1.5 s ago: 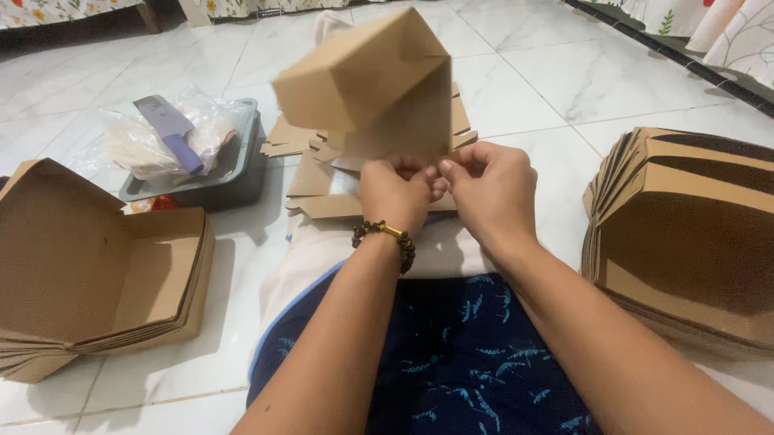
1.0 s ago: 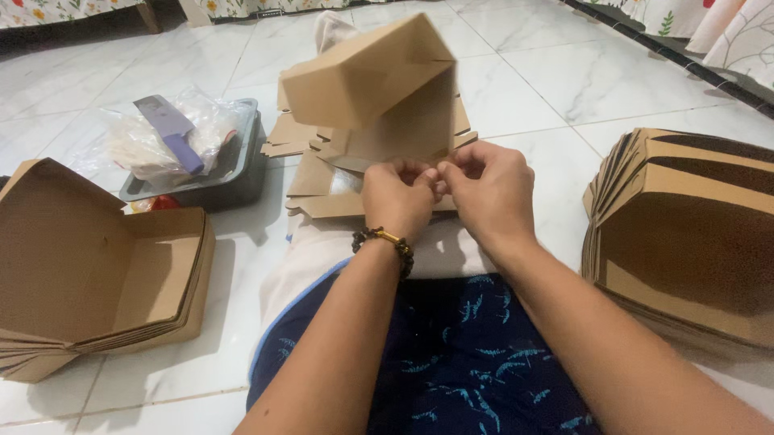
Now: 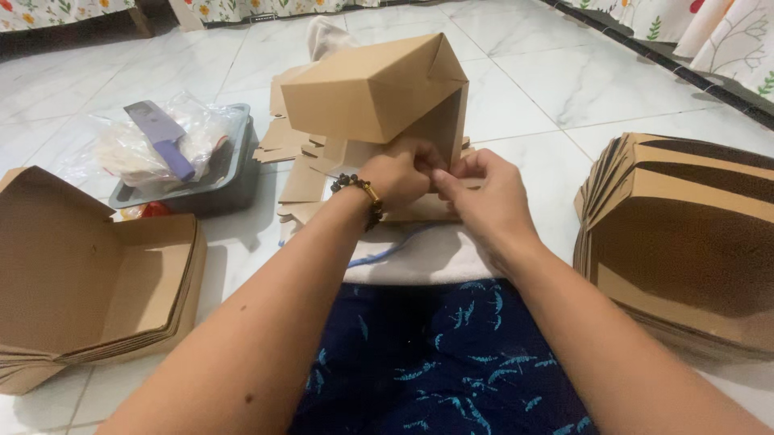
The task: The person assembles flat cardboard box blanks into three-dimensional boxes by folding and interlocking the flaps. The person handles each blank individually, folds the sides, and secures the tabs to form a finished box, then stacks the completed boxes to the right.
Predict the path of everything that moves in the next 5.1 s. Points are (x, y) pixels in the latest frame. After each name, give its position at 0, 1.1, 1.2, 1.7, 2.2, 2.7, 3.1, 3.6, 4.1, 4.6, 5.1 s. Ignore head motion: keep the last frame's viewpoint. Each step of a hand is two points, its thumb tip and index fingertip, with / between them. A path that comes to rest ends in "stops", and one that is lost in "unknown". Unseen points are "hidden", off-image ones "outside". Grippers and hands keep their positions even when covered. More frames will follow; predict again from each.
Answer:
brown cardboard clamshell box: (385, 101) (400, 128) (397, 126) (361, 95) (350, 95) (345, 100) (335, 113) (320, 127) (304, 146) stops
left hand: (441, 180)/(434, 173) (372, 193)/(373, 184) (386, 182)/(383, 175) (435, 145)/(423, 120) (411, 133)/(416, 115) (420, 110)/(422, 109) (384, 130)/(375, 129) (375, 138)/(368, 141) (384, 141)/(379, 125) (396, 150)/(400, 138) (383, 139)/(389, 130)
right hand: (436, 175)/(446, 178) (486, 126)/(488, 143) (466, 125)/(491, 112) (449, 132)/(417, 147) (434, 154)/(430, 153) (446, 129)/(447, 127) (400, 120)/(402, 121) (398, 139)/(395, 124) (420, 139)/(422, 134) (416, 147)/(420, 145) (394, 157)/(406, 135)

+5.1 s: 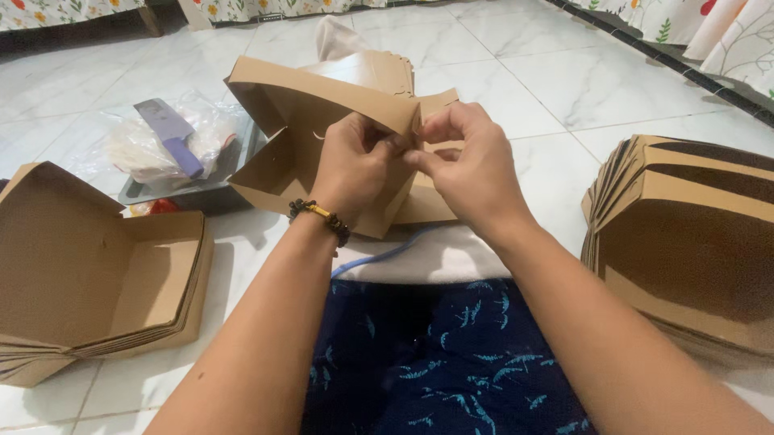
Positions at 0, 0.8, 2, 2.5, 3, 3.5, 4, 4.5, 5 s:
brown cardboard clamshell box: (321, 143) (335, 151) (353, 131) (354, 131) (398, 112) (406, 148) (404, 151) (408, 149) (392, 171)
left hand: (398, 138)/(404, 130) (432, 110)/(432, 108) (415, 117)/(413, 115) (415, 109)/(419, 104) (427, 144)/(400, 157) (366, 217)/(358, 220) (347, 196)/(341, 178) (346, 163)/(321, 182) (312, 116)/(313, 150)
right hand: (409, 155)/(421, 134) (435, 156)/(437, 129) (431, 143)/(425, 137) (432, 155)/(427, 161) (481, 136)/(478, 134) (460, 189)/(472, 192) (467, 174)/(474, 191) (510, 171)/(515, 136) (482, 117)/(519, 109)

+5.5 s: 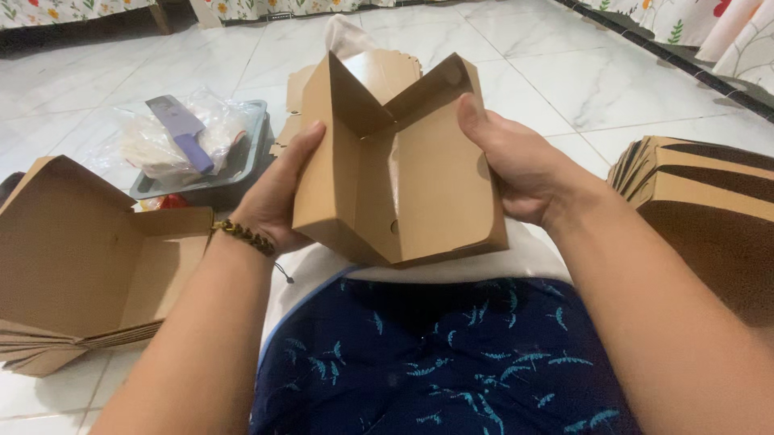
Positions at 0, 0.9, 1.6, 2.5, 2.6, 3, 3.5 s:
brown cardboard clamshell box: (397, 167) (392, 156) (409, 183) (401, 190) (405, 191) (406, 193) (402, 174)
left hand: (318, 122)/(358, 133) (304, 140)/(371, 125) (365, 152)/(370, 136) (352, 153)/(352, 151) (357, 158)/(352, 157) (351, 171)/(351, 167) (337, 150)/(254, 131)
right hand: (469, 97)/(429, 120) (427, 139)/(437, 161) (459, 149)/(425, 137) (425, 155)/(404, 152) (423, 159)/(404, 154) (415, 192)/(392, 175) (476, 159)/(474, 143)

